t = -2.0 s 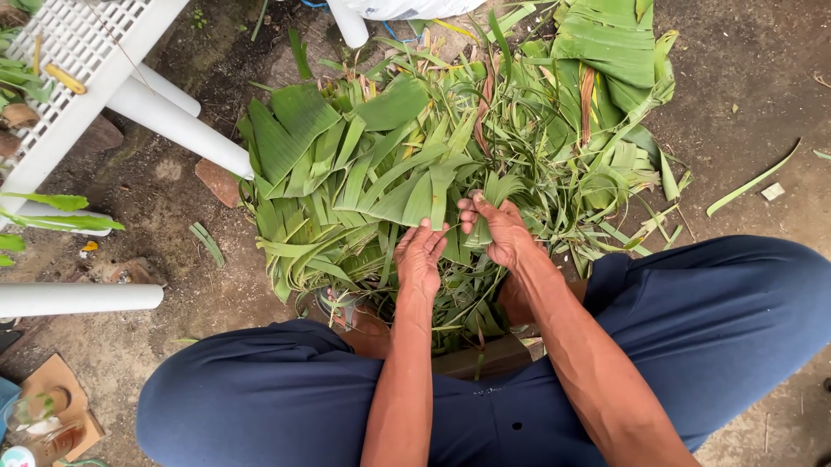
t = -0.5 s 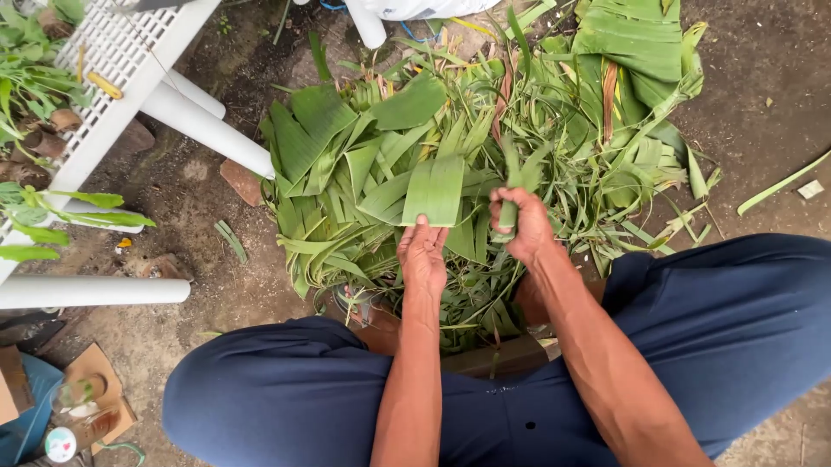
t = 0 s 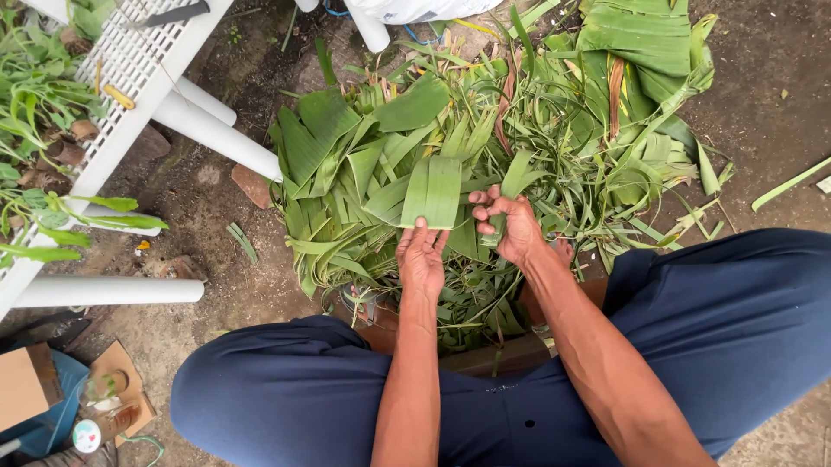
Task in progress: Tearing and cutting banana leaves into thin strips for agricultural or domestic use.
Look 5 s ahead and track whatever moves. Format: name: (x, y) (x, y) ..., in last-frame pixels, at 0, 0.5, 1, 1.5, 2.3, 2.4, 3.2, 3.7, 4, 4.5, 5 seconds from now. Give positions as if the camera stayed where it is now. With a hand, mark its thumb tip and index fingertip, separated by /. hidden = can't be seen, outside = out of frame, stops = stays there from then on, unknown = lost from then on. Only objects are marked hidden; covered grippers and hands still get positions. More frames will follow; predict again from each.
bundle of banana leaf strips: (512, 185) (492, 189) (495, 189) (496, 191) (618, 137) (652, 156) (557, 171) (503, 189) (488, 187) stops
left hand: (421, 221)/(417, 213) (423, 222)/(418, 214) (429, 222)/(424, 212) (443, 223)/(431, 210) (437, 225)/(431, 214) (433, 226)/(427, 219) (425, 222)/(418, 213) (442, 227)/(433, 219) (444, 227)/(434, 220) (446, 226)/(436, 218) (451, 226)/(442, 218)
right hand: (488, 207)/(495, 196) (457, 213)/(461, 213) (464, 214)/(471, 214) (465, 213)/(473, 215) (601, 125)/(591, 131) (608, 135)/(602, 141) (536, 161)/(542, 168) (484, 202)/(478, 196) (460, 212)/(463, 213) (465, 215)/(468, 213) (465, 219)/(467, 218)

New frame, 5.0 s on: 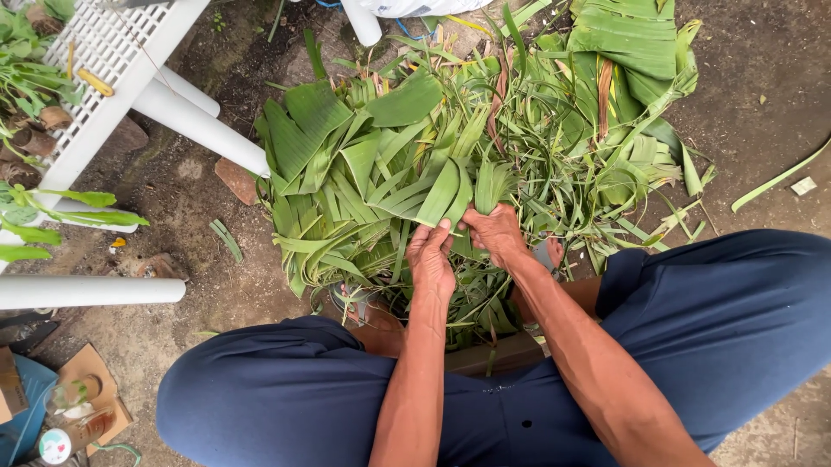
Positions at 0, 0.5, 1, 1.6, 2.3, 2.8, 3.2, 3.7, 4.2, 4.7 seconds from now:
split banana leaf section: (432, 196) (426, 197) (430, 194) (395, 187) (419, 197) (429, 195) (429, 196) (431, 194) (428, 196) (423, 203)
bundle of banana leaf strips: (490, 189) (613, 172) (497, 180) (572, 159) (511, 176) (501, 176) (504, 181) (504, 184) (502, 183) (657, 152)
left hand: (448, 223)/(439, 215) (439, 218)/(434, 209) (445, 215)/(440, 209) (408, 210)/(413, 210) (436, 216)/(435, 221) (421, 206)/(439, 211) (444, 216)/(439, 209) (451, 220)/(441, 210) (453, 222)/(444, 208) (438, 224)/(433, 217)
right hand: (463, 216)/(465, 215) (603, 147)/(600, 153) (468, 198)/(473, 208) (542, 159)/(546, 161) (484, 208)/(493, 198) (465, 207)/(473, 208) (472, 208)/(479, 209) (475, 211)/(477, 208) (476, 214)/(476, 210) (646, 124)/(642, 127)

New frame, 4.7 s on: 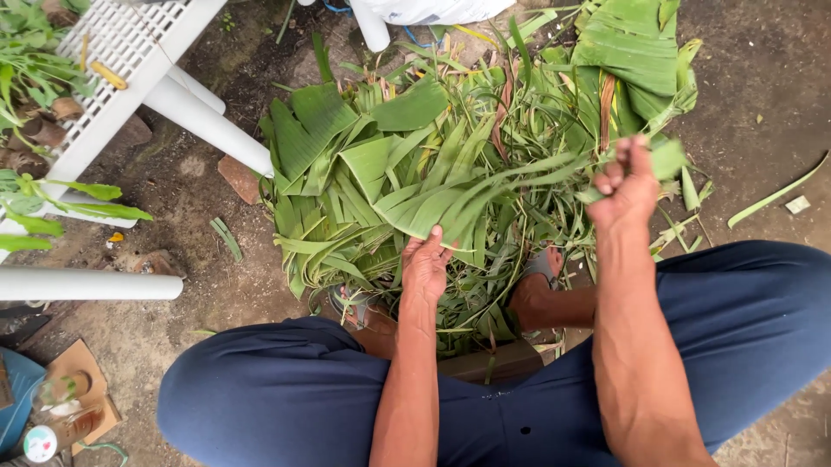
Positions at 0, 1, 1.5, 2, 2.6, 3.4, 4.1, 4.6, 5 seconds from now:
split banana leaf section: (422, 208) (398, 191) (415, 198) (431, 196) (400, 190) (416, 195) stops
bundle of banana leaf strips: (652, 161) (594, 178) (526, 193) (505, 187) (565, 184) (518, 182) (518, 181) (514, 185) (551, 173)
left hand: (436, 229)/(432, 222) (411, 212)/(417, 209) (428, 215)/(434, 215) (453, 217)/(455, 218) (431, 203)/(435, 212) (454, 223)/(441, 224) (463, 223)/(449, 214) stops
right hand: (641, 133)/(637, 136) (574, 164)/(569, 177) (505, 184)/(505, 191) (474, 208)/(486, 217) (549, 165)/(553, 166) (481, 207)/(486, 198) (478, 210)/(483, 199) (478, 214)/(482, 201) (528, 178)/(534, 171)

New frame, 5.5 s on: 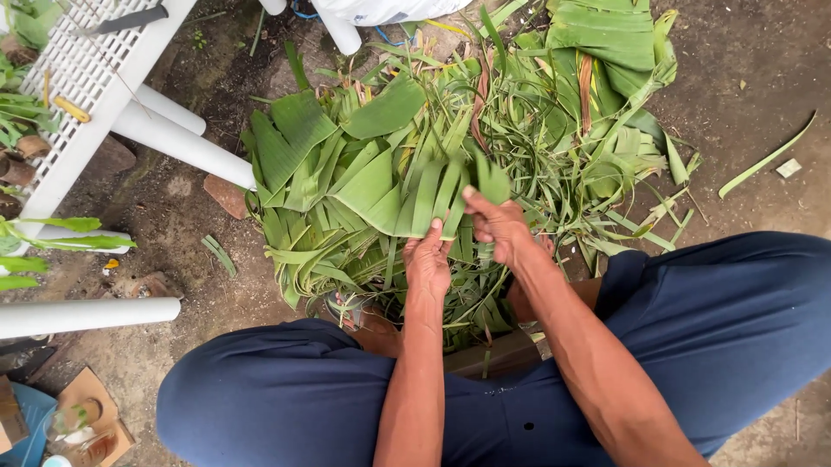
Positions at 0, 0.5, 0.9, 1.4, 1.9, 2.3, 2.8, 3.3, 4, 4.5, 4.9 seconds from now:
split banana leaf section: (403, 200) (385, 198) (397, 192) (403, 191) (396, 191) (401, 186) (403, 188) stops
bundle of banana leaf strips: (492, 184) (554, 164) (510, 181) (487, 181) (554, 163) (511, 163) (496, 169) (489, 173) (489, 176) (569, 142) (505, 167)
left hand: (437, 222)/(429, 222) (406, 215)/(405, 210) (427, 209)/(428, 212) (433, 216)/(438, 219) (423, 217)/(428, 214) (438, 216)/(436, 213) (442, 220)/(439, 218) (448, 220)/(442, 214) (450, 216)/(443, 209) (444, 222)/(443, 218) (448, 219)/(448, 218)
right hand: (467, 195)/(470, 208) (535, 151)/(539, 169) (494, 177)/(492, 173) (453, 202)/(462, 205) (534, 155)/(533, 160) (477, 189)/(472, 190) (463, 205)/(463, 194) (462, 212)/(464, 196) (460, 213)/(458, 204) (545, 138)/(543, 140) (481, 179)/(473, 196)

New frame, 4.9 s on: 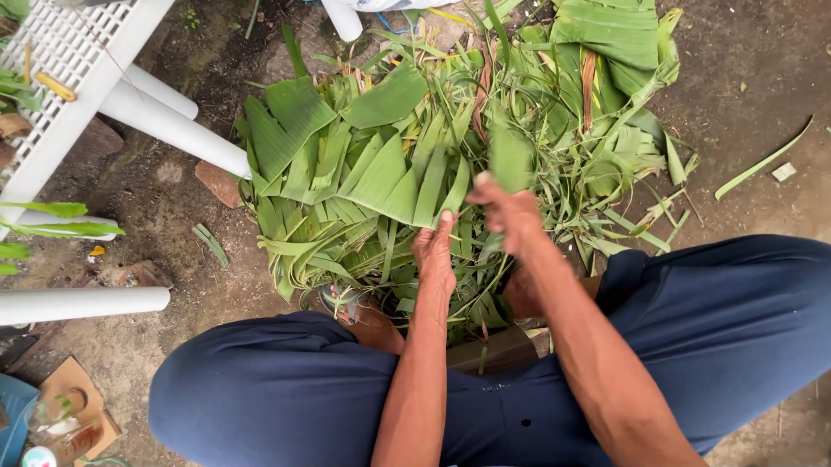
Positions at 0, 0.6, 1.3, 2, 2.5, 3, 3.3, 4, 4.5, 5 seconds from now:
split banana leaf section: (403, 188) (386, 182) (376, 185) stops
bundle of banana leaf strips: (510, 166) (545, 166) (524, 162) (483, 177) (441, 213) (442, 191) (350, 114) (180, 24) outside outside
left hand: (449, 216)/(449, 214) (401, 211)/(411, 204) (498, 199)/(477, 177) (451, 204)/(450, 205) (432, 216)/(427, 213) (422, 166)/(448, 186) (330, 63)/(331, 114) outside outside outside
right hand: (485, 177)/(477, 193) (520, 156)/(525, 164) (497, 172)/(505, 169) (460, 222)/(471, 230) (433, 242)/(433, 241) (425, 193)/(416, 193) (344, 123)/(344, 138) (283, 142)/(301, 167) (132, 27)/outside (152, 20)/outside

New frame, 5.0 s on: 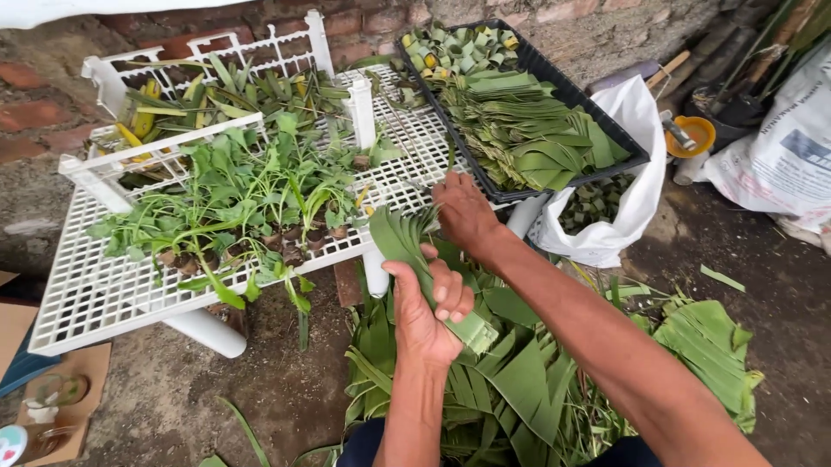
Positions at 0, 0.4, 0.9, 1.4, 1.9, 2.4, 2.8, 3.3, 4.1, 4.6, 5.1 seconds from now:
bundle of banana leaf strips: (422, 272) (465, 278) (559, 303) (549, 306) (543, 307) (544, 308) (536, 307) stops
black-handled knife: (422, 188) (537, 302) (629, 360) (723, 383) (660, 386) (669, 379) (671, 394) (662, 380) (641, 376) (640, 382) (649, 393)
left hand: (380, 264)/(429, 246) (433, 255)/(465, 244) (572, 316)/(566, 267) (566, 310)/(559, 274) (568, 313)/(563, 279) (566, 313)/(562, 282) (550, 304)/(545, 280) (553, 309)/(546, 285) (561, 313)/(551, 288) (560, 311)/(550, 288) (557, 307)/(549, 284)
right hand: (440, 208)/(444, 195) (543, 294)/(509, 291) (659, 347)/(595, 339) (668, 377)/(674, 355) (646, 395)/(634, 364) (653, 381)/(644, 355) (654, 396)/(645, 373) (646, 390)/(635, 365) (630, 378)/(627, 358) (639, 392)/(630, 363) (628, 386)/(647, 371)

